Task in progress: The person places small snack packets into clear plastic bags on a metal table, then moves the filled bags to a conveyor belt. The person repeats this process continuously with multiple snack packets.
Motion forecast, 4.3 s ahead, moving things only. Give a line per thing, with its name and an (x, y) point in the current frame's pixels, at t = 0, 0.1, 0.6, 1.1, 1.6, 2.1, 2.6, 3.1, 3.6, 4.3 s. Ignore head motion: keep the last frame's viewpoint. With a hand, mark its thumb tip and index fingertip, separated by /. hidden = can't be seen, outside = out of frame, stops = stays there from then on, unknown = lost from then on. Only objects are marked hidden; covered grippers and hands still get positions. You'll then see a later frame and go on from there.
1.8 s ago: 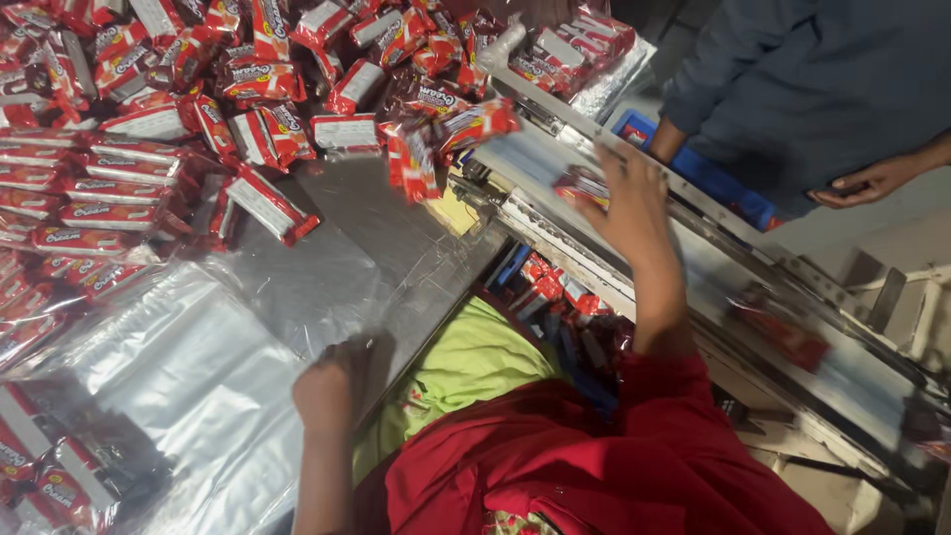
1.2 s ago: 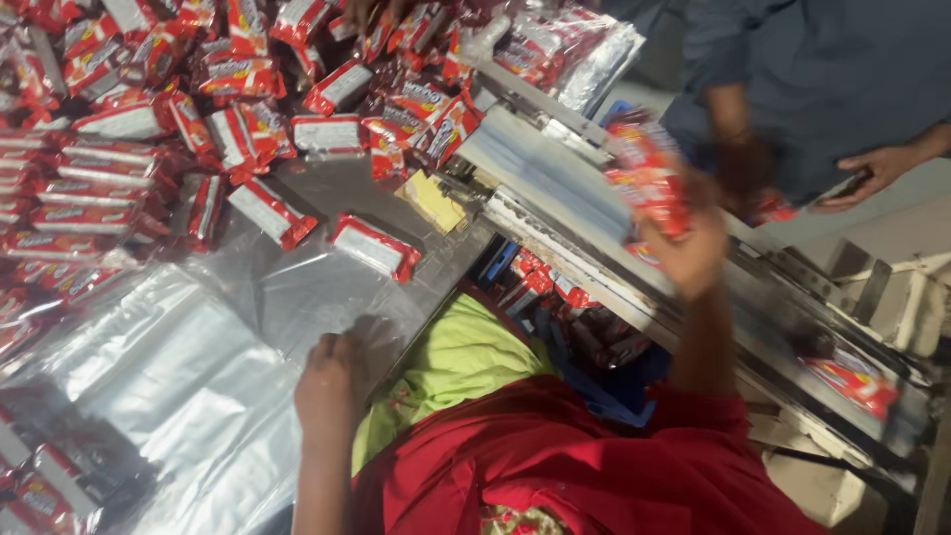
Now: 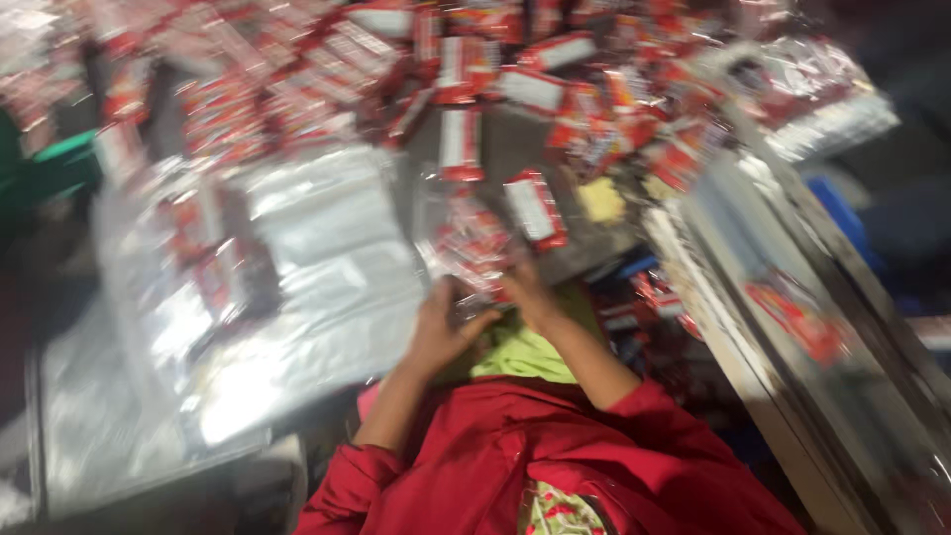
clear plastic bag: (464, 238) (458, 241) (472, 238) (476, 234) (480, 259) (458, 239) (470, 234) (474, 233) (464, 233) (472, 219)
bunch of red snack packets: (473, 245) (465, 242) (480, 233) (495, 234) (475, 215) (463, 209) (477, 207) (486, 204) (474, 206) (461, 181)
bunch of red snack packets: hidden hidden (777, 258) (499, 338) (438, 256) (413, 233) (426, 229) (435, 227) (423, 227) (421, 216)
bunch of red snack packets: hidden hidden hidden hidden hidden (750, 238) (651, 90) hidden hidden hidden
bunch of red snack packets: hidden hidden hidden hidden hidden hidden hidden (765, 246) (657, 290) (500, 250)
left hand: (480, 309)/(463, 292) (481, 300)/(459, 287) (483, 290)/(471, 284) (458, 273)/(459, 277) (524, 336)/(523, 337) (468, 286)/(464, 273) (481, 280)/(474, 272) (477, 300)/(478, 283) (455, 268)/(459, 275) (506, 297)/(486, 277)
right hand: (492, 284)/(502, 245) (493, 320)/(503, 264) (767, 293)/(803, 240) (537, 353)/(523, 330) (460, 297)/(492, 236) (710, 279)/(761, 230) (645, 116)/(686, 70) (753, 277)/(786, 222) (672, 336)/(674, 260) (515, 293)/(519, 270)

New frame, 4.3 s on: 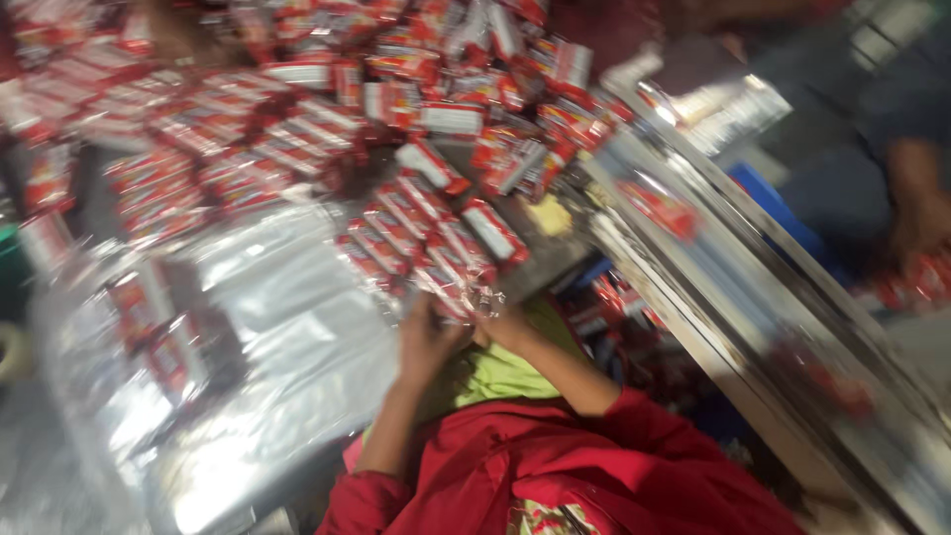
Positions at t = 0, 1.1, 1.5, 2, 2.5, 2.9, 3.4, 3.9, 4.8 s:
clear plastic bag: (419, 250) (387, 259) (325, 303) (199, 126) (237, 44) stops
clear plastic bag: hidden hidden hidden (264, 354) (280, 310) (292, 305) (339, 286) (388, 278) (430, 263)
bunch of red snack packets: (401, 215) (397, 197) (366, 229) hidden hidden hidden hidden hidden hidden
bunch of red snack packets: (367, 256) (361, 237) (336, 271) hidden hidden hidden hidden hidden hidden
bunch of red snack packets: (453, 275) (449, 254) (426, 272) hidden hidden hidden hidden hidden hidden
bunch of red snack packets: hidden (480, 322) (420, 310) hidden hidden hidden hidden hidden hidden
bunch of red snack packets: hidden hidden hidden hidden hidden (666, 166) (667, 197) (414, 321) (431, 249)
left hand: (464, 321)/(441, 304) (450, 319)/(446, 319) (452, 363)/(453, 344) (334, 440)/(330, 413) (344, 367)/(339, 343) (371, 337)/(360, 345) (405, 349)/(403, 311) (374, 303)/(379, 291) (441, 325)/(430, 312)
right hand: (475, 314)/(475, 291) (488, 333)/(482, 307) (448, 313)/(448, 295) (295, 111)/(273, 90) (583, 271)/(571, 256) (653, 203)/(666, 148) (653, 250)/(699, 171) (446, 354)/(411, 316) (559, 168)/(572, 127)

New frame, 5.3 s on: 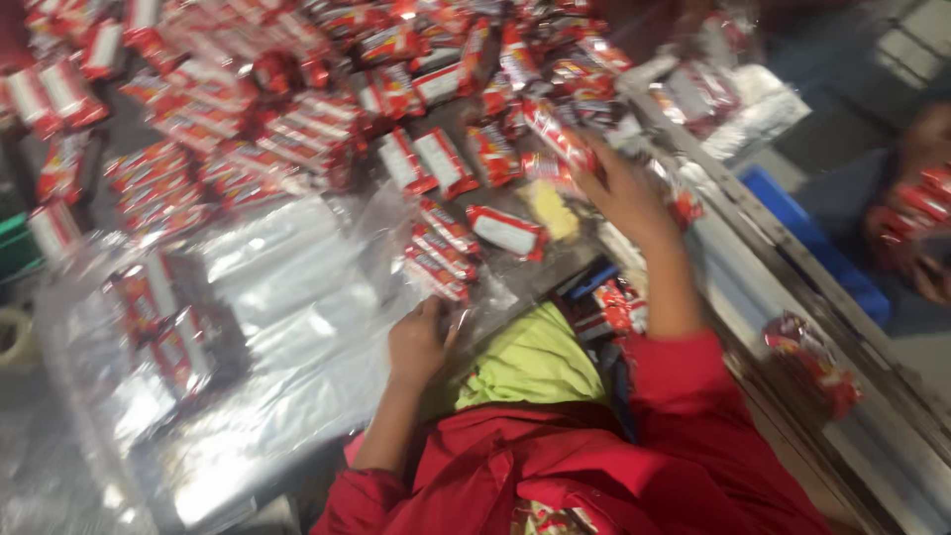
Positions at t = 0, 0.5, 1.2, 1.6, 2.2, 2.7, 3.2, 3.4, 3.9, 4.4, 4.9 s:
clear plastic bag: (434, 256) (440, 261) (426, 257) (436, 251) (431, 249) (422, 252) (421, 243) (427, 241) (434, 241) (425, 242) (398, 232)
bunch of red snack packets: (443, 250) (456, 228) (415, 215) (424, 211) (428, 207) (419, 210) (397, 206) (405, 203) (411, 202) (397, 207) (372, 188)
bunch of red snack packets: (560, 140) (451, 291) (383, 253) (389, 250) (390, 242) (386, 256) (386, 254) (381, 252) (384, 245) (374, 249) (359, 237)
bunch of red snack packets: hidden hidden hidden (634, 172) (507, 356) (481, 307) (463, 245) (464, 255) (471, 255) (468, 256) (445, 223)
bunch of red snack packets: hidden hidden hidden hidden hidden hidden hidden hidden hidden (724, 243) (431, 275)
left hand: (456, 315)/(442, 310) (461, 339)/(464, 336) (435, 297)/(433, 279) (443, 295)/(442, 274) (420, 275)/(425, 277) (456, 284)/(460, 275) (492, 315)/(491, 297) (475, 311)/(444, 282) (473, 302)/(444, 289) (462, 309)/(438, 298) (447, 332)/(444, 326)
right hand: (581, 184)/(588, 143) (481, 301)/(473, 296) (557, 245)/(570, 211) (628, 205)/(649, 138) (554, 343)/(521, 299) (481, 330)/(496, 268) (478, 279)/(495, 249) (483, 288)/(481, 271) (708, 224)/(715, 178) (709, 290)/(737, 227) (468, 305)/(478, 274)

